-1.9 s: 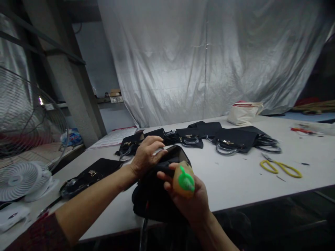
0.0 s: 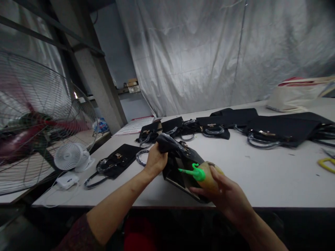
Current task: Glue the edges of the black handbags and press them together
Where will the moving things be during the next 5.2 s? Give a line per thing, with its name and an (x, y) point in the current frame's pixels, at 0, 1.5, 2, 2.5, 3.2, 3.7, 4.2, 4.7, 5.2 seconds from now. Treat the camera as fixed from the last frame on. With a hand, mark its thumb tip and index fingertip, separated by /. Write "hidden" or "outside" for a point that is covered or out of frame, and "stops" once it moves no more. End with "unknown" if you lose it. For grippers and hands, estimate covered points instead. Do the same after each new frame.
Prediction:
black handbag with wrapped handles: (182, 164) (209, 160) (189, 163) (172, 165) hidden hidden hidden (168, 200) (169, 207)
glue bottle with green nozzle: (208, 177) (191, 157) (214, 169) (260, 183) (276, 201) (262, 195) (267, 196) (251, 192) (229, 175)
right hand: (209, 169)/(200, 168) (198, 151)/(193, 150) (224, 160)/(213, 158) (269, 180)/(258, 173) (286, 194)/(270, 189) (275, 190)/(261, 186) (277, 191)/(264, 189) (251, 189)/(255, 188) (227, 174)/(232, 173)

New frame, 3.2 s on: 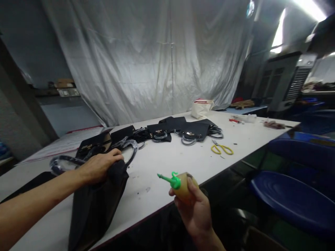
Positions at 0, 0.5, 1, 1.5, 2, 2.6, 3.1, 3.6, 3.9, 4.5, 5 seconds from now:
black handbag with wrapped handles: hidden hidden hidden (104, 234) (108, 242) (109, 246) stops
glue bottle with green nozzle: (183, 187) (177, 186) (181, 185) (175, 185) (162, 176) (156, 178) (155, 180) (153, 179) (152, 181) (155, 184) (155, 190)
right hand: (186, 179)/(181, 178) (183, 178)/(178, 178) (184, 178)/(180, 179) (174, 183)/(178, 180) (160, 175)/(165, 173) (157, 178)/(159, 178) (156, 180)/(158, 181) (156, 179)/(157, 180) (154, 180)/(157, 182) (157, 182)/(158, 184) (159, 188)/(158, 191)

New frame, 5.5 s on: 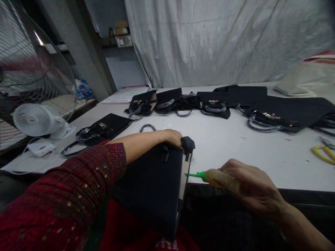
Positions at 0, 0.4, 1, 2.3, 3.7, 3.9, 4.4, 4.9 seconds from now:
glue bottle with green nozzle: (220, 179) (220, 176) (220, 180) (225, 208) (224, 215) (224, 216) (223, 212) (222, 215)
right hand: (225, 181)/(220, 179) (225, 178)/(218, 175) (229, 187)/(221, 185) (236, 212)/(228, 208) (227, 212)/(223, 214) (231, 217)/(224, 218) (228, 213)/(225, 215) (228, 216)/(222, 217)

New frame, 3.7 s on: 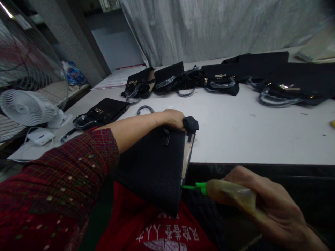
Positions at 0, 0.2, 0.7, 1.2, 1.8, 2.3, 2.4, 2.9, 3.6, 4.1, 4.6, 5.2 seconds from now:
black handbag with wrapped handles: (155, 165) (155, 164) (155, 165) (155, 165) (155, 165) (154, 148) (156, 140) (157, 137) (163, 161) (164, 159) (163, 155) (161, 154)
glue bottle with green nozzle: (229, 194) (229, 195) (228, 191) (228, 195) (228, 198) (269, 198) (269, 189) (238, 156) (233, 164) (234, 169) (225, 163) (224, 159)
left hand: (187, 135)/(181, 126) (187, 135)/(181, 126) (187, 135)/(181, 126) (187, 135)/(181, 126) (188, 135)/(181, 126) (179, 105)/(176, 101) (176, 95)/(173, 91) (165, 114)/(163, 105) (155, 148)/(154, 144) (163, 145)/(157, 139) (163, 139)/(159, 136) (159, 139)/(157, 137)
right hand: (234, 192)/(228, 194) (238, 197)/(230, 197) (234, 192)/(231, 194) (234, 195)/(227, 196) (233, 198)/(227, 200) (267, 203)/(276, 197) (267, 194)/(277, 189) (239, 159)/(242, 156) (231, 168)/(233, 164) (236, 172)/(236, 171) (226, 165)/(226, 164) (227, 163)/(226, 162)

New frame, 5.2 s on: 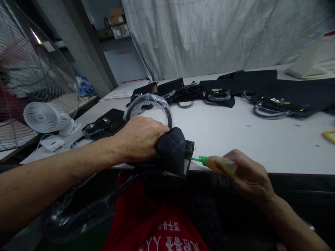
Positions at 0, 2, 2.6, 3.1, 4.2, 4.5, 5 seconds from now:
black handbag with wrapped handles: (164, 158) hidden (157, 172) (156, 174) (156, 177) stops
glue bottle with green nozzle: (220, 165) (225, 187) (221, 194) (223, 196) (216, 201) (216, 195) (219, 197)
right hand: (223, 169)/(222, 169) (227, 188)/(222, 185) (226, 194)/(218, 189) (223, 195)/(217, 193) (221, 203)/(211, 199) (218, 197)/(211, 193) (220, 195)/(215, 192)

